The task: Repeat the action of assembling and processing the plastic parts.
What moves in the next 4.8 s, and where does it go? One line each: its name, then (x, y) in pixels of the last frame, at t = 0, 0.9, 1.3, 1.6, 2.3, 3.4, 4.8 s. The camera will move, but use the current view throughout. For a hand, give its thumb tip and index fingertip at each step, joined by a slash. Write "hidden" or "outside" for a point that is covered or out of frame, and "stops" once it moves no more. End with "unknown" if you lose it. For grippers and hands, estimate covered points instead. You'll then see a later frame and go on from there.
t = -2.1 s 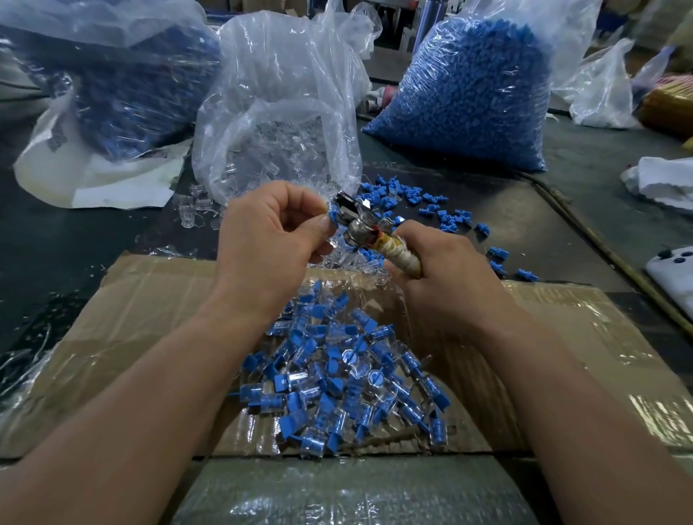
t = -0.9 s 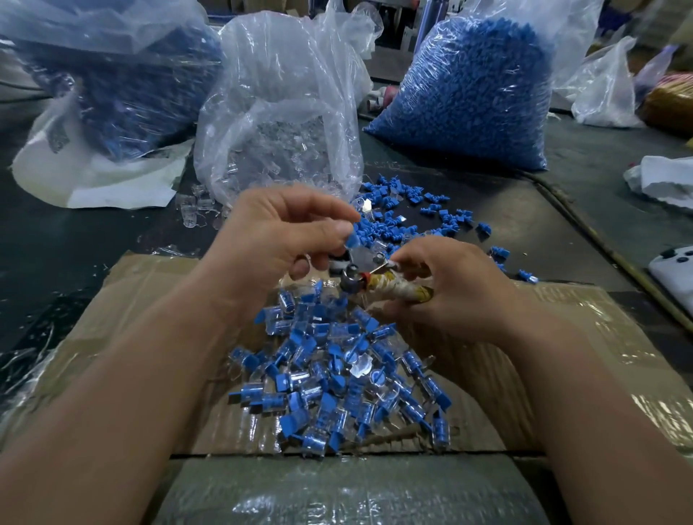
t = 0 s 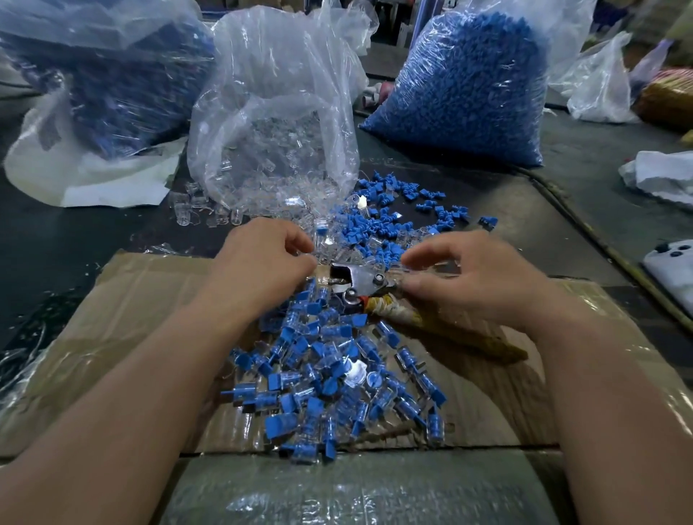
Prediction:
small clear plastic housing: hidden hidden hidden (322, 267) (323, 264) (351, 234) (352, 229)
small blue plastic insert: hidden hidden (384, 266) (380, 261) (387, 233) (370, 224) (361, 229)
left hand: (317, 253)/(318, 244) (325, 255)/(321, 244) (323, 260)/(330, 244) (319, 262)/(325, 265) (325, 252)/(326, 254) (363, 252)/(366, 233) (354, 238)/(357, 221)
right hand: (393, 284)/(391, 263) (386, 257)/(374, 251) (383, 259)/(375, 258) (380, 250)/(374, 250) (390, 232)/(382, 219) (357, 237)/(359, 209) (350, 235)/(354, 210)

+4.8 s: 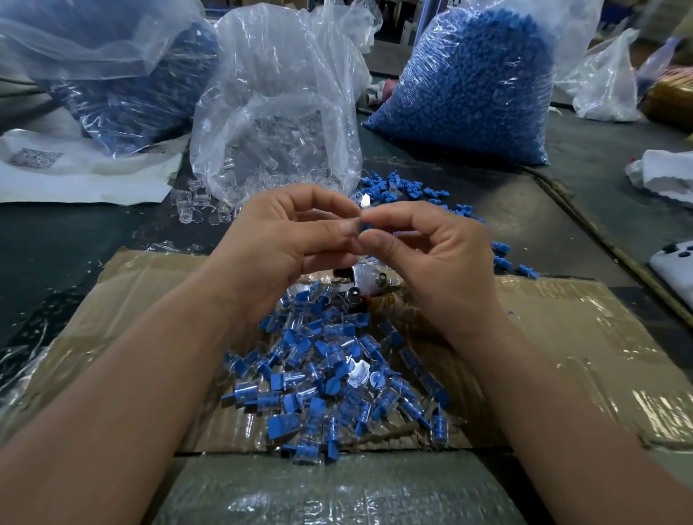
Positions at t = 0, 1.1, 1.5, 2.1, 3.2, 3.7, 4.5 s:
cutting pliers with taped handles: (403, 302) (403, 302) (403, 302) (403, 302) (404, 304) (409, 244) (402, 243)
small clear plastic housing: (355, 227) (355, 234) (354, 236) (354, 244) (338, 221) (334, 216) (343, 214)
small blue plastic insert: (364, 227) (365, 234) (364, 235) (363, 245) (344, 220) (340, 213) (348, 212)
left hand: (357, 236)/(360, 219) (358, 249)/(356, 232) (355, 255)/(357, 238) (357, 255)/(357, 245) (341, 229)/(339, 222) (336, 221)/(333, 218) (343, 217)/(344, 212)
right hand: (353, 234)/(357, 208) (359, 241)/(363, 199) (360, 240)/(363, 198) (356, 246)/(355, 215) (394, 341)/(380, 267) (414, 269)/(423, 269) (402, 264)/(397, 248)

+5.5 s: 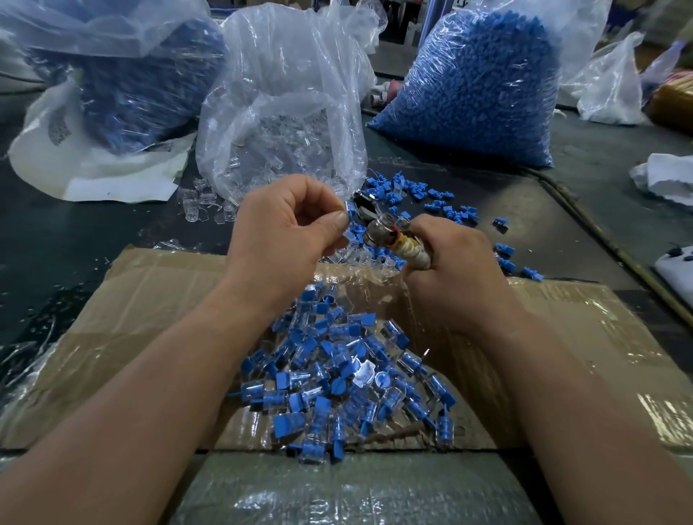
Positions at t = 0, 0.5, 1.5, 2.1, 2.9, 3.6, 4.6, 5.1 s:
cutting pliers with taped handles: (404, 244) (400, 277) (407, 299) stops
small clear plastic housing: (346, 215) (351, 256) hidden hidden hidden hidden hidden hidden
small blue plastic insert: (351, 214) (353, 260) hidden hidden hidden hidden hidden hidden
small clear plastic housing: hidden hidden hidden (323, 227) (339, 235) (358, 232) (359, 239) (361, 245)
small blue plastic insert: hidden hidden hidden hidden (398, 263) (369, 225) (366, 238) (370, 245)
left hand: (344, 217)/(347, 214) (354, 250)/(351, 251) (319, 256)/(333, 236) (319, 218)/(328, 208) (335, 240)/(345, 216) (361, 241)/(366, 226) (359, 247)/(363, 239) (352, 247)/(367, 242)
right hand: (404, 261)/(403, 259) (372, 311)/(389, 277) (430, 215)/(435, 228) (408, 251)/(400, 258) (402, 259)/(397, 256) (365, 236)/(375, 219) (355, 255)/(359, 223) (359, 252)/(364, 215)

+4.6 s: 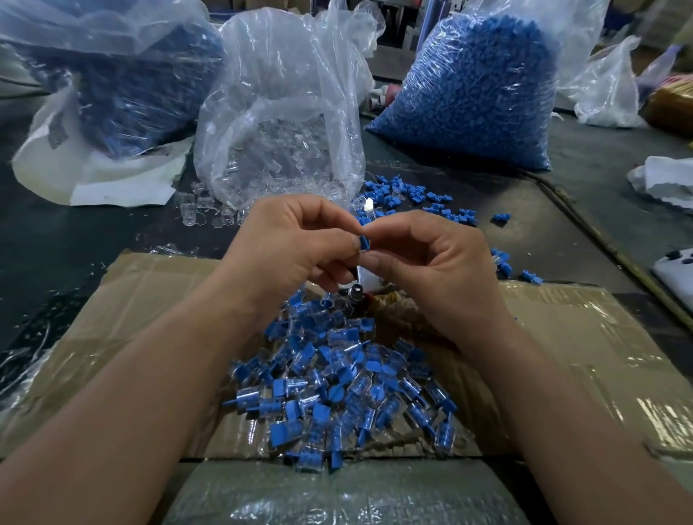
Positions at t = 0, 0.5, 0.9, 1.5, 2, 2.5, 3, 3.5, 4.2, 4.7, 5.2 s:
cutting pliers with taped handles: (403, 302) (403, 302) (403, 302) (403, 302) (403, 302) (408, 302) (406, 286) (410, 239) (404, 243) stops
small clear plastic housing: (357, 242) (359, 249) (360, 248) (361, 248) (359, 240) (343, 224) (338, 219) stops
small blue plastic insert: (364, 242) (368, 249) (369, 248) (370, 248) (364, 240) (348, 223) (342, 217) stops
left hand: (357, 251)/(361, 243) (350, 251)/(365, 246) (350, 252)/(368, 247) (351, 253)/(368, 248) (359, 246)/(362, 238) (342, 230)/(345, 221) (335, 224)/(338, 217) (339, 219)/(342, 212) stops
right hand: (353, 259)/(357, 227) (357, 256)/(362, 219) (359, 256)/(366, 216) (362, 255)/(366, 214) (381, 257)/(386, 228) (403, 345)/(386, 268) (409, 297)/(400, 286) (400, 253)/(411, 237) (393, 264)/(398, 251) (393, 265)/(400, 256) (389, 261)/(402, 263)

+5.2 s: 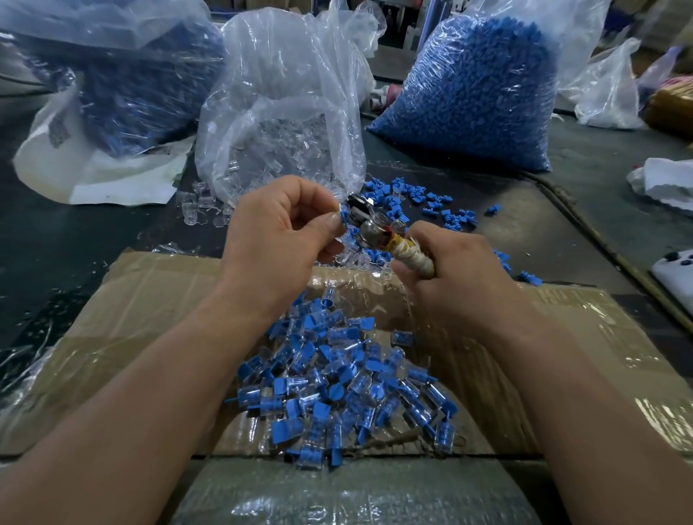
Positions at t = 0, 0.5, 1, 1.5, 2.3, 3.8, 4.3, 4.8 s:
cutting pliers with taped handles: (401, 247) (401, 243) (399, 283) (396, 296) (403, 301) stops
small clear plastic housing: (340, 217) (336, 207) (350, 286) hidden hidden hidden hidden hidden
small blue plastic insert: (344, 215) (341, 204) (348, 292) hidden hidden hidden hidden hidden
small clear plastic housing: hidden hidden hidden hidden (326, 257) (348, 236) (354, 242) (360, 243)
left hand: (342, 217)/(345, 214) (334, 206)/(337, 197) (372, 273)/(363, 278) (343, 211)/(355, 246) (312, 247)/(319, 265) (356, 250)/(363, 225) (358, 252)/(349, 247) (363, 255)/(363, 241)
right hand: (389, 261)/(403, 263) (395, 259)/(392, 248) (375, 302)/(388, 270) (368, 329)/(376, 263) (435, 222)/(443, 246) (415, 236)/(415, 242) (366, 235)/(367, 221) (361, 238)/(363, 229)

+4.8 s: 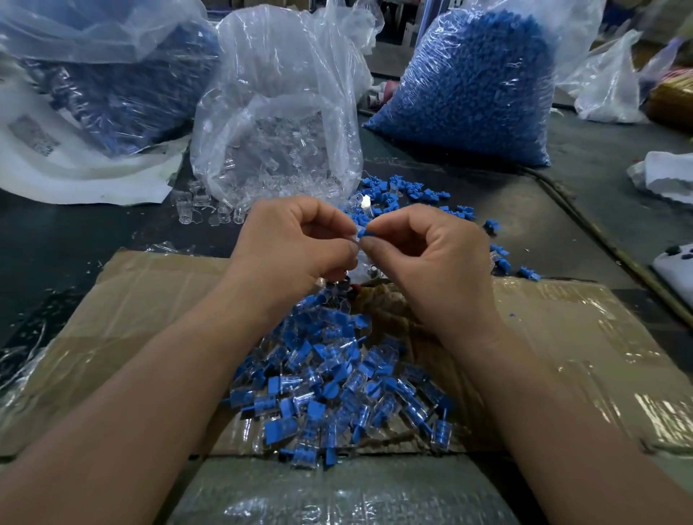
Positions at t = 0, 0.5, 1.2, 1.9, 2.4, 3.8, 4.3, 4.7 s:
cutting pliers with taped handles: (394, 297) (394, 297) (394, 297) (394, 297) (397, 296) (398, 238) (393, 238) (396, 261)
small clear plastic housing: (355, 238) (356, 233) (356, 237) (357, 242) (336, 217) (339, 209) (332, 210) (315, 196)
small blue plastic insert: (362, 232) (363, 231) (363, 235) (363, 242) (341, 215) (343, 207) (336, 208) (319, 193)
left hand: (358, 251)/(358, 236) (355, 240)/(359, 234) (347, 245)/(356, 241) (360, 250)/(359, 244) (335, 223)/(334, 219) (339, 214)/(340, 209) (332, 212)/(334, 208) (306, 192)/(312, 183)
right hand: (356, 234)/(358, 225) (348, 242)/(357, 220) (356, 241)/(362, 206) (355, 245)/(351, 221) (392, 340)/(379, 267) (387, 255)/(399, 253) (384, 255)/(394, 253) (382, 278)/(385, 251)

